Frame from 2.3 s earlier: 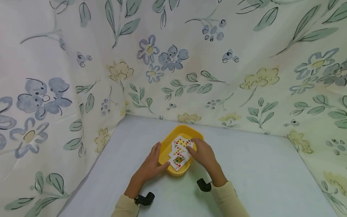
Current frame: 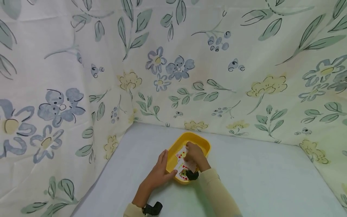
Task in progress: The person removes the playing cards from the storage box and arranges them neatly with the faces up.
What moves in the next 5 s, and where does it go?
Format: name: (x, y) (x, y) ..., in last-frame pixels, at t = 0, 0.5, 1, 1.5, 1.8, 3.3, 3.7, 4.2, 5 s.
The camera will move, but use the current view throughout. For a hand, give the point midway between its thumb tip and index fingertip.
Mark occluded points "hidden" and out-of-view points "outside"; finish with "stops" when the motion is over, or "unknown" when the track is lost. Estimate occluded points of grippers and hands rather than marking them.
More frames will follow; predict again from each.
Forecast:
eight of hearts playing card: (182, 154) (184, 156) (200, 149) (211, 150) (218, 151) (219, 157) stops
right hand: (185, 155) (186, 154) (203, 146) (216, 147) (223, 149) (227, 157) (228, 156) (216, 146) (190, 147)

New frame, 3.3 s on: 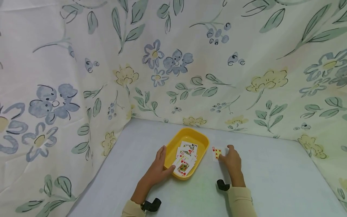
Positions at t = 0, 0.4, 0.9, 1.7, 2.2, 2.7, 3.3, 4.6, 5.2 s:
jack of hearts playing card: (183, 167) (183, 167) (183, 167) (183, 167) (183, 167) (183, 167) (184, 161) (185, 144) (199, 137)
right hand: (225, 153) (227, 152) (214, 142) (189, 143) (185, 148) (184, 153) (183, 152) (189, 144) (205, 138)

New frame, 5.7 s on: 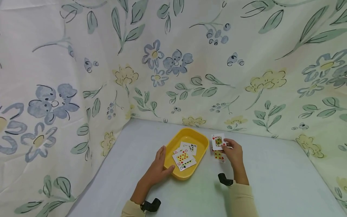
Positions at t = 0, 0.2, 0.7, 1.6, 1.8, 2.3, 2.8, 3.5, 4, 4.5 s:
jack of hearts playing card: (219, 142) (225, 146) (232, 154) stops
right hand: (223, 143) (230, 148) (239, 157) (241, 159) (241, 157) (225, 147) (206, 137) (186, 143) (182, 155) (184, 153)

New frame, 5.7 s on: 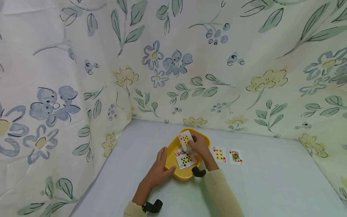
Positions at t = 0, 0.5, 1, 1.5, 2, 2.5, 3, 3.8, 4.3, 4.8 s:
ten of diamonds playing card: (186, 140) (200, 139) (222, 144) (239, 151) (250, 155) stops
right hand: (188, 141) (203, 139) (226, 145) (245, 151) (258, 156) (260, 159) (259, 161) (245, 153) (211, 139) (188, 141)

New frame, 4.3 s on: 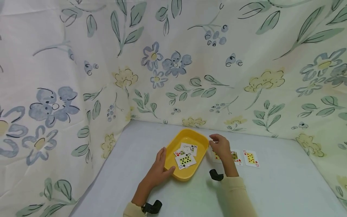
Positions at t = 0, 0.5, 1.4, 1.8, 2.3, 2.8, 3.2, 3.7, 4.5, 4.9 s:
ten of spades playing card: (185, 160) (185, 160) (184, 161) (182, 156) (184, 149) (191, 144) (210, 140) (232, 145) (261, 156) (266, 157)
right hand: (210, 139) (187, 141) (183, 158) (183, 154) (186, 148) (195, 143) (214, 139) (237, 144) (269, 156) (275, 161)

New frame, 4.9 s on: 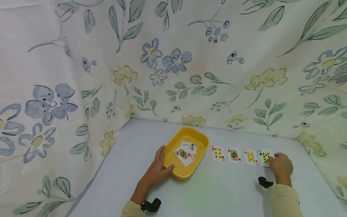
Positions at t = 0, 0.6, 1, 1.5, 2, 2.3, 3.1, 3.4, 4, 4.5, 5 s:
queen of hearts playing card: (183, 154) (183, 154) (183, 154) (183, 154) (183, 154) (183, 154) (183, 154) (185, 153) (188, 155) (180, 155) (175, 163)
right hand: (276, 160) (275, 161) (274, 161) (269, 158) (236, 143) (208, 135) (185, 145) (185, 149) (186, 150) (189, 146) (195, 140)

